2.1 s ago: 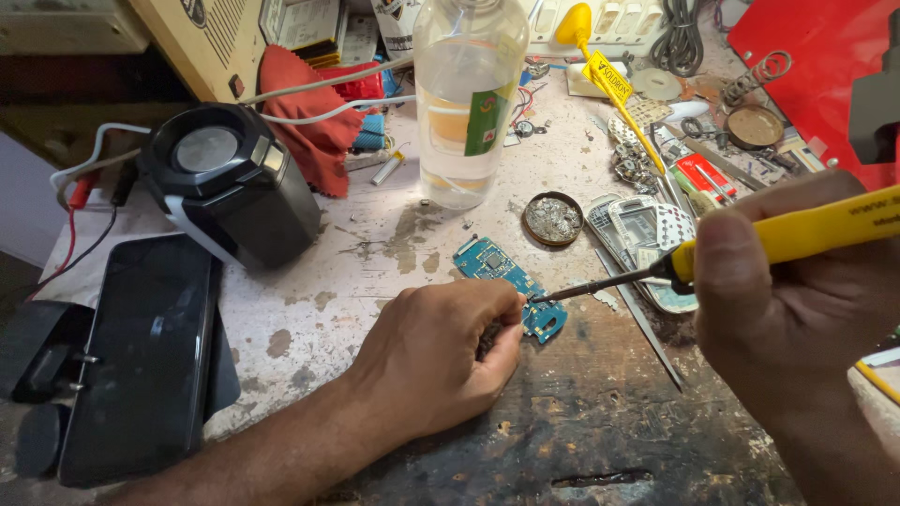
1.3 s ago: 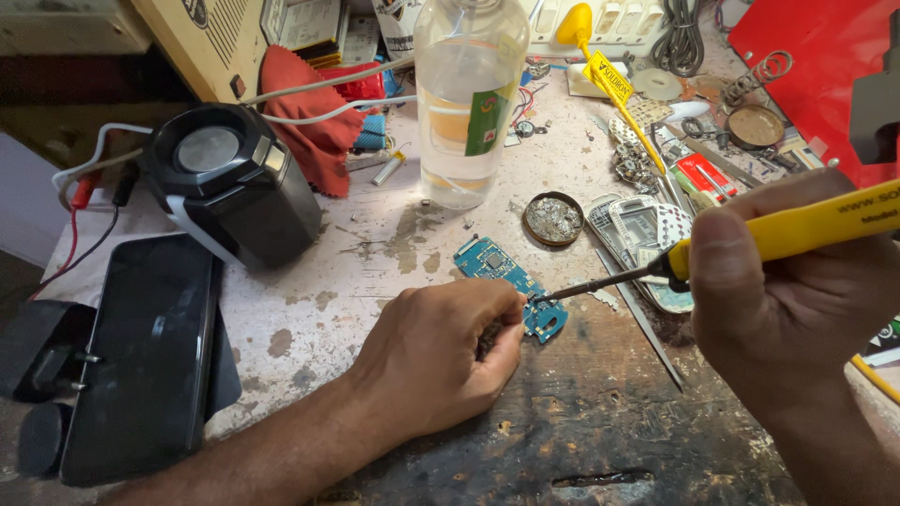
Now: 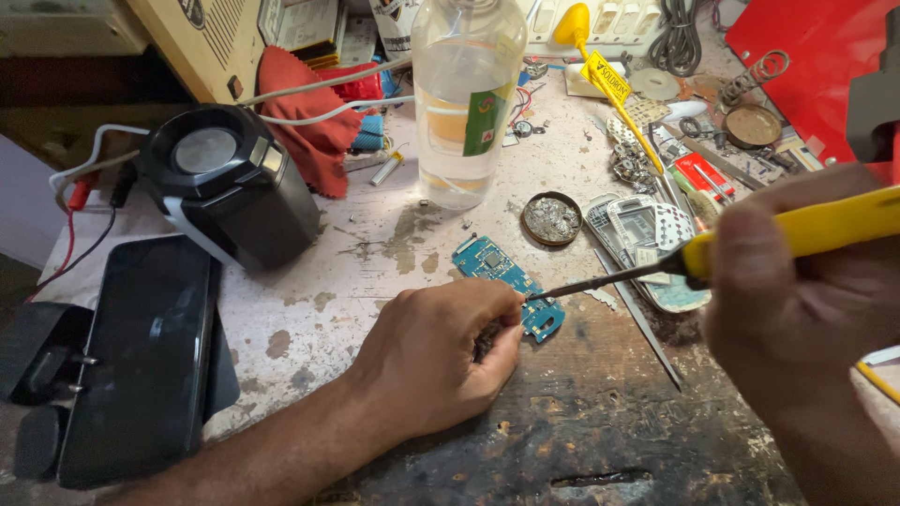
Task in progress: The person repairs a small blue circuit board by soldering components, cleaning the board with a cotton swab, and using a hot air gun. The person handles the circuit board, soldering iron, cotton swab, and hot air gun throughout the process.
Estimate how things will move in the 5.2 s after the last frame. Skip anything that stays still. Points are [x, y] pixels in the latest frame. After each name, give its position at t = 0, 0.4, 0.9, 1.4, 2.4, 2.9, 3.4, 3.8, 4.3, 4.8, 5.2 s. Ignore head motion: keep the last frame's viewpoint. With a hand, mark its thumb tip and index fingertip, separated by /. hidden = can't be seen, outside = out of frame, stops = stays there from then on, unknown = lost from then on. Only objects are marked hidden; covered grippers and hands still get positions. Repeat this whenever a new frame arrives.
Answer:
yellow soldering iron: [787, 233] [777, 235] [769, 234] [773, 233] [769, 235] [778, 233] [766, 236] [786, 231] [767, 233] [773, 237] [797, 232]
right hand: [738, 205]/[737, 230] [723, 211]/[737, 242] [721, 215]/[728, 236] [721, 211]/[732, 236] [715, 214]/[726, 237] [724, 214]/[734, 236] [712, 218]/[724, 240] [729, 211]/[737, 238] [716, 213]/[727, 235] [720, 212]/[732, 238] [742, 216]/[751, 240]

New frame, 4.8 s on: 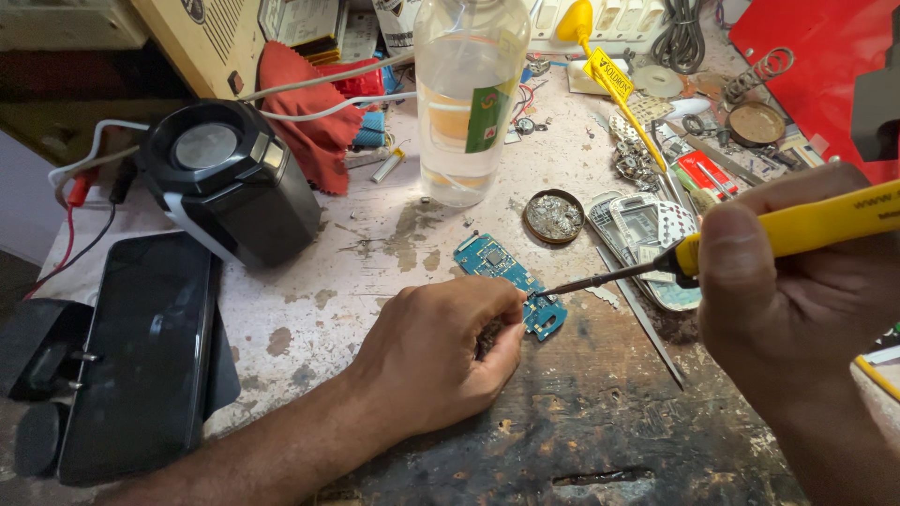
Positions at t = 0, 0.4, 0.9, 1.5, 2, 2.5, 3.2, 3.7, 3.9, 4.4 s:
yellow soldering iron: [775, 233] [799, 229] [773, 235] [771, 228] [819, 188] [807, 217] [782, 218] stops
left hand: [516, 331]/[510, 320] [516, 333]/[510, 321] [514, 333]/[512, 318] [515, 332]/[512, 318] [507, 304]/[497, 291] [517, 321]/[514, 313] [515, 322]/[513, 314] stops
right hand: [721, 209]/[733, 235] [743, 213]/[752, 237] [718, 212]/[731, 237] [803, 213]/[793, 217] [834, 184]/[821, 209] [761, 201]/[766, 231] [729, 199]/[732, 224] [721, 200]/[723, 227] [721, 204]/[722, 230] [732, 214]/[735, 229]

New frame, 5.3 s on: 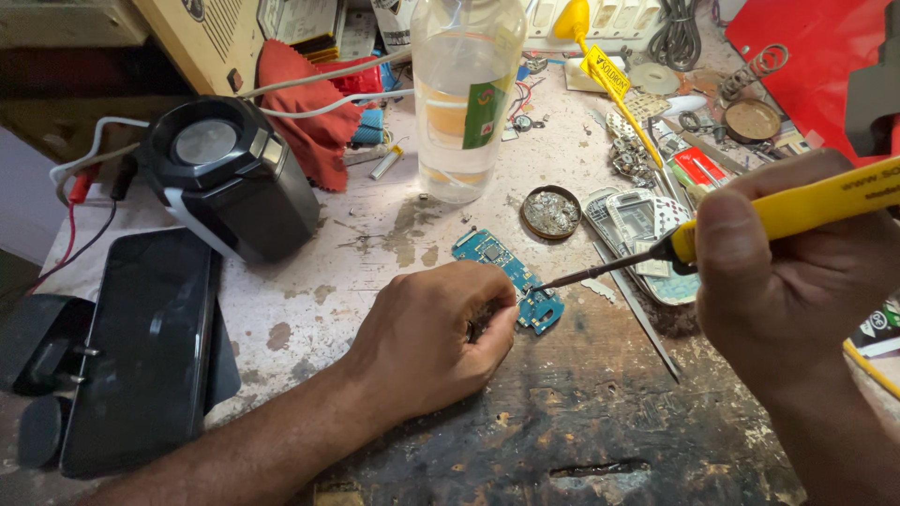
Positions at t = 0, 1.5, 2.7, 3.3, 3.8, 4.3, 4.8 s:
yellow soldering iron: [769, 216] [768, 217] [799, 208] [823, 188] outside outside outside
purple solder wire spool: hidden hidden [447, 297] [424, 228] [422, 219] [428, 215] [424, 223]
left hand: [509, 314]/[504, 307] [511, 313]/[503, 306] [497, 273]/[485, 266] [427, 249]/[423, 167] [454, 240]/[408, 136] [440, 231]/[437, 188] [423, 239]/[366, 131]
right hand: [720, 202]/[725, 227] [713, 198]/[716, 225] [773, 196]/[773, 212] [812, 185]/[796, 196] outside outside outside

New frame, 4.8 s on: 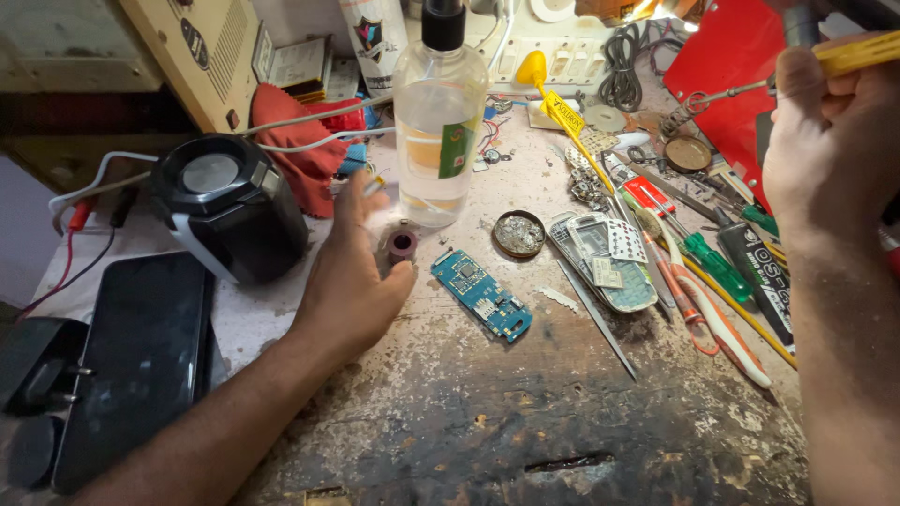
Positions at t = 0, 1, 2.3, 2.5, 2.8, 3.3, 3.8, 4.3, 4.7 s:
yellow soldering iron: [837, 59] [747, 119] stops
small blue circuit board: [481, 297] [479, 322] stops
metal tweezers: [596, 315] [578, 297] [563, 360] [557, 358] [559, 356] [562, 348] stops
left hand: [405, 263]/[354, 169] [486, 349]/[491, 256] [488, 340]/[483, 253] stops
right hand: [793, 88]/[804, 77] [597, 339]/[615, 327] [530, 348]/[546, 343] [530, 350]/[548, 342] [530, 346]/[546, 339] [535, 342]/[544, 334] stops

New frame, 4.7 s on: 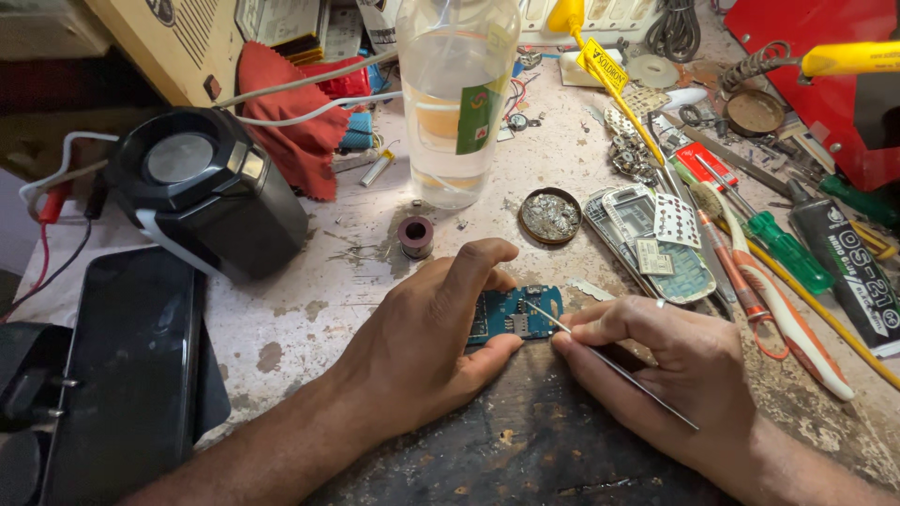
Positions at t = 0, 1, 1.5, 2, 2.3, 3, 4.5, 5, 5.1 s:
metal tweezers: [610, 364] [650, 349] [650, 340] [650, 340] [650, 340] [650, 340] [632, 255] [698, 250] [667, 256]
orange and white toothbrush: [766, 285] [766, 285] [779, 275] [604, 390] [595, 372] [596, 373] [752, 260] stops
left hand: [513, 347]/[508, 249] [513, 347]/[511, 242] [517, 343]/[507, 254] [517, 343]/[490, 269] [520, 340]/[489, 267] [519, 340]/[485, 272] [517, 340]/[489, 276] [515, 340]/[493, 273] [517, 343]/[495, 270]
right hand: [570, 341]/[582, 335] [662, 334]/[684, 308] [762, 322]/[770, 279] [633, 426]/[633, 403] [618, 421]/[610, 378] [620, 431]/[613, 389] [663, 302]/[680, 252] [649, 252]/[650, 235] [621, 263]/[622, 244]

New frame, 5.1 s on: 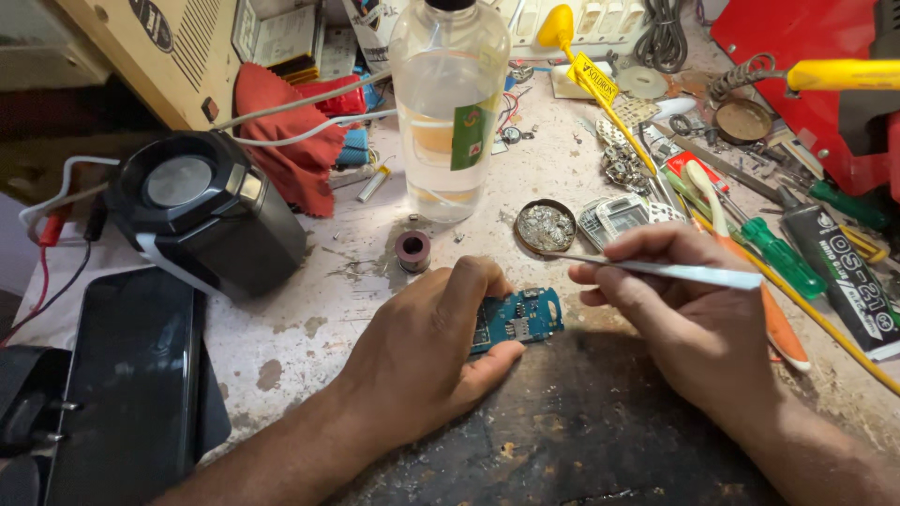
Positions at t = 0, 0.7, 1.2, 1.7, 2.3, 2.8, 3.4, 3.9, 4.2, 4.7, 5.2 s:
small blue circuit board: [506, 318] [499, 310] [513, 315] [527, 309] [530, 303] [529, 305] [526, 311] [525, 315] [525, 328] [498, 318] [502, 333]
metal tweezers: [658, 268] [693, 278] [646, 316] [631, 299] [646, 284] [648, 288] [641, 296] [634, 296] [621, 298] [645, 318] [660, 329]
left hand: [514, 356]/[491, 286] [503, 344]/[488, 268] [514, 355]/[502, 263] [513, 358]/[487, 236] [517, 350]/[479, 222] [512, 353]/[478, 218] [495, 319]/[495, 247] [488, 321]/[492, 254] [488, 322]/[491, 275] [482, 324]/[479, 284] [504, 330]/[494, 299]
right hand: [615, 276]/[615, 257] [638, 278]/[615, 268] [607, 291]/[580, 270] [569, 349]/[572, 266] [576, 337]/[587, 242] [576, 339]/[589, 244] [572, 343]/[576, 267] [565, 349]/[573, 272] [561, 360]/[564, 287] [643, 305]/[612, 287] [654, 324]/[619, 328]

